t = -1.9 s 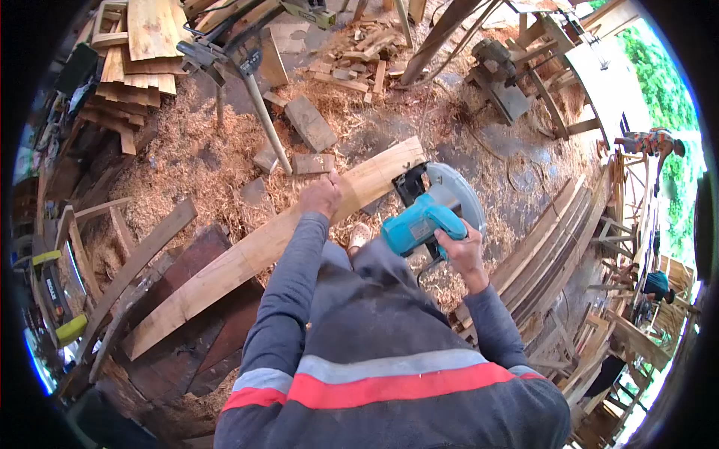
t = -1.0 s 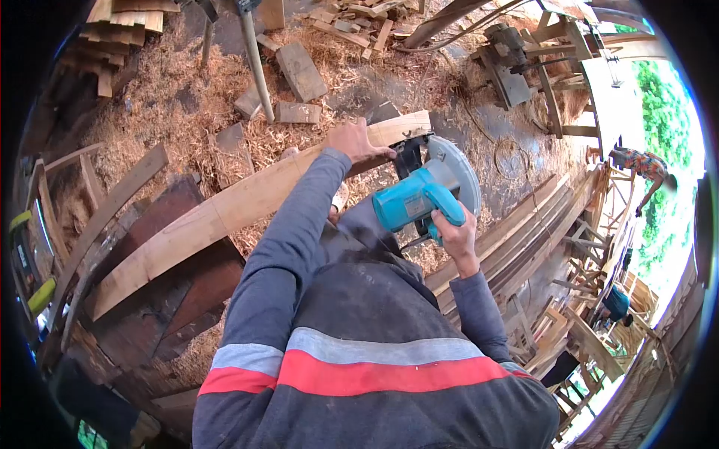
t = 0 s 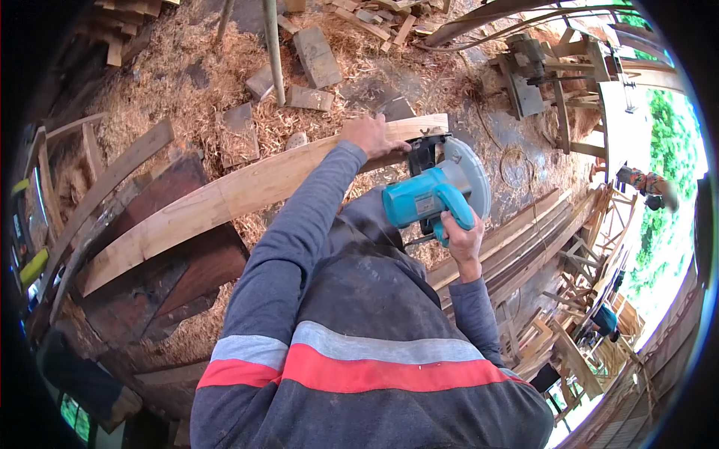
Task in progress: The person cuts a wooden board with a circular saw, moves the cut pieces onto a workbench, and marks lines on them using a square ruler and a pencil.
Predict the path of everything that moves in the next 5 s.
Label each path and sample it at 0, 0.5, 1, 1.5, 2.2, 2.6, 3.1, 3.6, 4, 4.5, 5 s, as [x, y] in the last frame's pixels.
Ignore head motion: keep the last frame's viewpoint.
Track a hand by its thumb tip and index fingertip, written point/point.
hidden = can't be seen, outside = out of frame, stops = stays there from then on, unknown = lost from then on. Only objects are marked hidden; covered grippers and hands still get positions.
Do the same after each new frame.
teal circular saw: [438, 191] [436, 190] [437, 191] [435, 189] [436, 191] [435, 191] [435, 188] [432, 182] [432, 178] [431, 174] [430, 168]
left hand: [412, 150]/[375, 122] [412, 149]/[374, 125] [408, 148]/[372, 125] [406, 147]/[372, 124] [403, 146]/[372, 124] [404, 147]/[372, 123] [405, 149]/[373, 123] [405, 149]/[373, 121] [405, 150]/[371, 125] [403, 141]/[371, 124] [399, 134]/[372, 124]
right hand: [444, 213]/[447, 214] [443, 213]/[445, 214] [444, 214]/[445, 214] [443, 211]/[443, 212] [447, 212]/[447, 216] [445, 212]/[446, 216] [444, 211]/[445, 213] [442, 205]/[443, 207] [442, 202]/[442, 205] [439, 198]/[441, 196] [440, 192]/[441, 193]

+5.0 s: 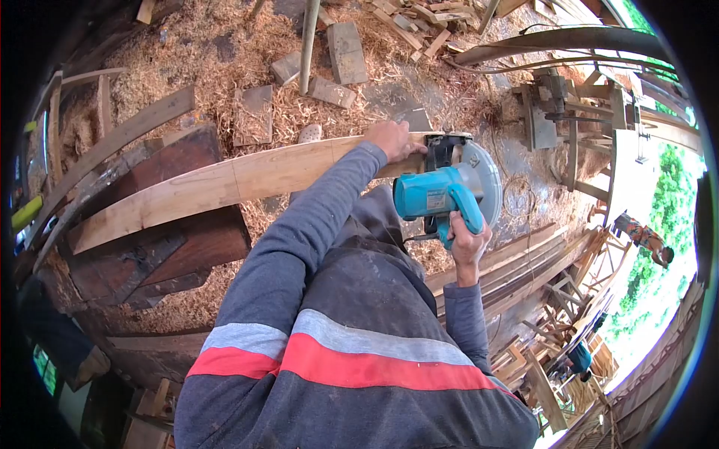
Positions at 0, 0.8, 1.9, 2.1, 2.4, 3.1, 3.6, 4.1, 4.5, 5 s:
teal circular saw: [449, 189] [451, 188] [449, 182] [449, 179] [447, 179] [447, 175] stops
long pale wooden board: [263, 175] [263, 178] [262, 179] [261, 178] [260, 181] [260, 182] [259, 191] stops
left hand: [424, 149]/[398, 134] [416, 145]/[400, 137] [412, 131]/[399, 138] [409, 132]/[400, 137] [407, 134]/[400, 139] [405, 134]/[398, 140] [402, 140]/[394, 145] [400, 139]/[393, 144] [405, 146]/[394, 145] [398, 149]/[393, 148]
right hand: [454, 213]/[455, 214] [453, 212]/[456, 213] [455, 205]/[456, 207] [453, 204]/[455, 205] [453, 204]/[454, 204] [453, 199]/[454, 200] stops

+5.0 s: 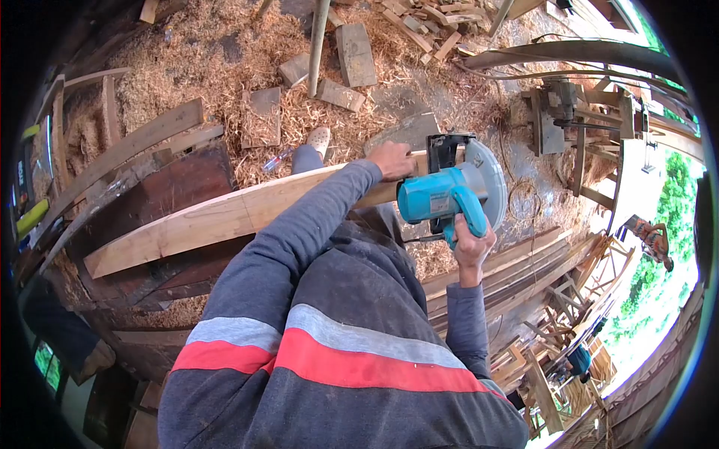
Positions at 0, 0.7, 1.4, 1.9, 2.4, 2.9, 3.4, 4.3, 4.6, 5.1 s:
teal circular saw: [453, 190] [451, 184] [449, 178] [450, 169] [486, 242] [487, 281] [482, 279] [463, 281] [415, 297] [349, 321]
long pale wooden board: [267, 205] [267, 206] [264, 208] [261, 211] [282, 201] [390, 185] [383, 181] [288, 185] [255, 201] [235, 210]
left hand: [406, 162]/[401, 161] [413, 156]/[409, 161] [412, 156]/[405, 159] [411, 150]/[405, 159] [413, 158]/[400, 160] [452, 141]/[434, 136] [446, 116]/[435, 124] [213, 243]/[191, 197] [212, 238]/[199, 199] [272, 219]/[259, 172]
right hand: [458, 215]/[460, 217] [459, 209]/[460, 212] [457, 203]/[460, 203] [464, 194]/[466, 191] [488, 264]/[493, 258] [468, 303]/[476, 298] [465, 300]/[472, 294] [431, 312]/[445, 297] [384, 330]/[393, 318] [338, 349]/[347, 338]

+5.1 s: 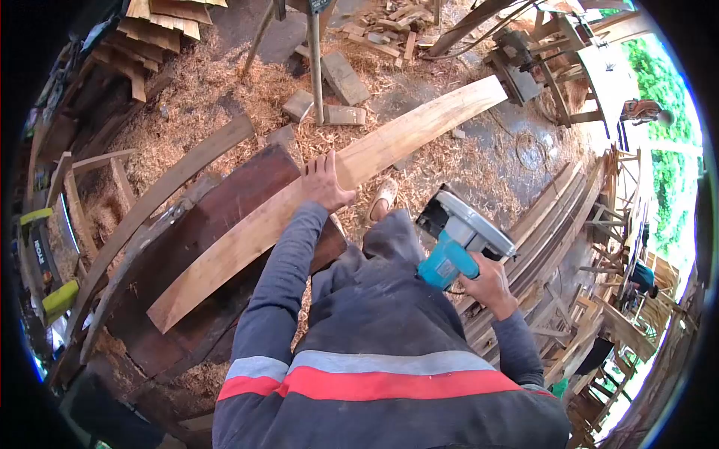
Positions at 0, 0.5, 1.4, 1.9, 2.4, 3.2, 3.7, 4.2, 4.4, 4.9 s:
teal circular saw: [461, 238] [417, 208] [400, 204] [395, 202] [395, 201] stops
long pale wooden board: [315, 193] [312, 191] [287, 207] [312, 185] [314, 182] [312, 187] stops
left hand: [352, 192]/[332, 150] [366, 187]/[332, 148] [329, 210]/[302, 168] [313, 209]/[300, 171] [310, 205]/[297, 170] [311, 212]/[297, 175] stops
right hand: [461, 274]/[465, 255] [427, 230]/[431, 216] [414, 221]/[418, 216] [407, 223]/[413, 218] [398, 229]/[404, 222] stops

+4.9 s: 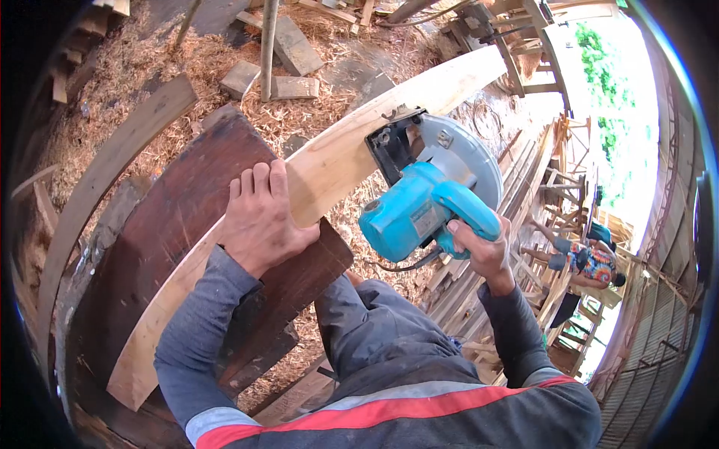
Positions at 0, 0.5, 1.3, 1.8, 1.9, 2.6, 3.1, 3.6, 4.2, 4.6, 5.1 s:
teal circular saw: [431, 187] [428, 186] [428, 184] [426, 182] [428, 184] [425, 180] [421, 174] [419, 171] [416, 168] [415, 164] [411, 159]
long pale wooden board: [303, 185] [302, 189] [303, 190] [302, 191] [303, 192] [303, 197] [303, 200] [302, 204] stops
left hand: [306, 223]/[279, 163] [308, 225]/[278, 165] [306, 228]/[281, 171] [307, 229]/[281, 171] [309, 232]/[282, 174] [310, 236]/[284, 178] [311, 238]/[283, 177] [312, 243]/[284, 181] [315, 247]/[288, 191] stops
right hand: [452, 225]/[453, 220] [453, 221]/[453, 215] [453, 220]/[451, 210] [451, 218]/[449, 207] [452, 220]/[450, 209] [450, 216]/[447, 205] [447, 209]/[446, 202] [445, 206]/[446, 199] [445, 205]/[447, 205] [444, 199]/[444, 197] [440, 192]/[442, 195]

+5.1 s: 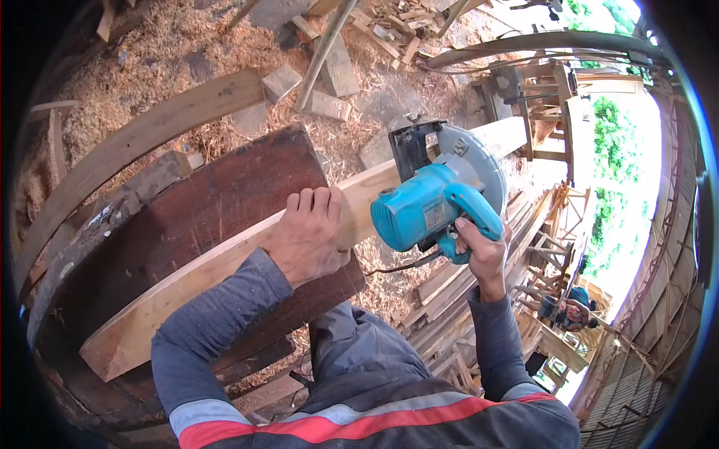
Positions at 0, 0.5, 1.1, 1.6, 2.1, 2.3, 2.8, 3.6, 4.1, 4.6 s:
teal circular saw: [440, 191] [442, 189] [429, 194] [460, 194] [505, 213] [520, 230] [475, 160] [407, 128] [394, 133] [394, 133]
long pale wooden board: [342, 211] [343, 217] [274, 251] [294, 241] [292, 241] [305, 225] [335, 203] [350, 233] [346, 224] [338, 217]
short pale wooden board piece: hidden hidden [352, 205] [352, 205] [352, 205] [352, 205] [352, 205] [352, 205] [352, 205] [310, 129]
left hand: [340, 250]/[333, 193] [339, 246]/[334, 193] [341, 232]/[340, 186] [334, 227]/[333, 173] [337, 231]/[329, 172] [341, 232]/[332, 172] [329, 237]/[324, 172] [302, 224]/[303, 203] [315, 228]/[318, 205] [316, 226]/[321, 202]
right hand: [459, 222]/[459, 225] [459, 205]/[458, 198] [455, 184]/[448, 179] [453, 200]/[447, 181] [483, 232]/[479, 213] [497, 245]/[495, 228] [462, 173]/[456, 165] [392, 143]/[393, 145] [365, 160]/[362, 150] [312, 141]/[322, 139]

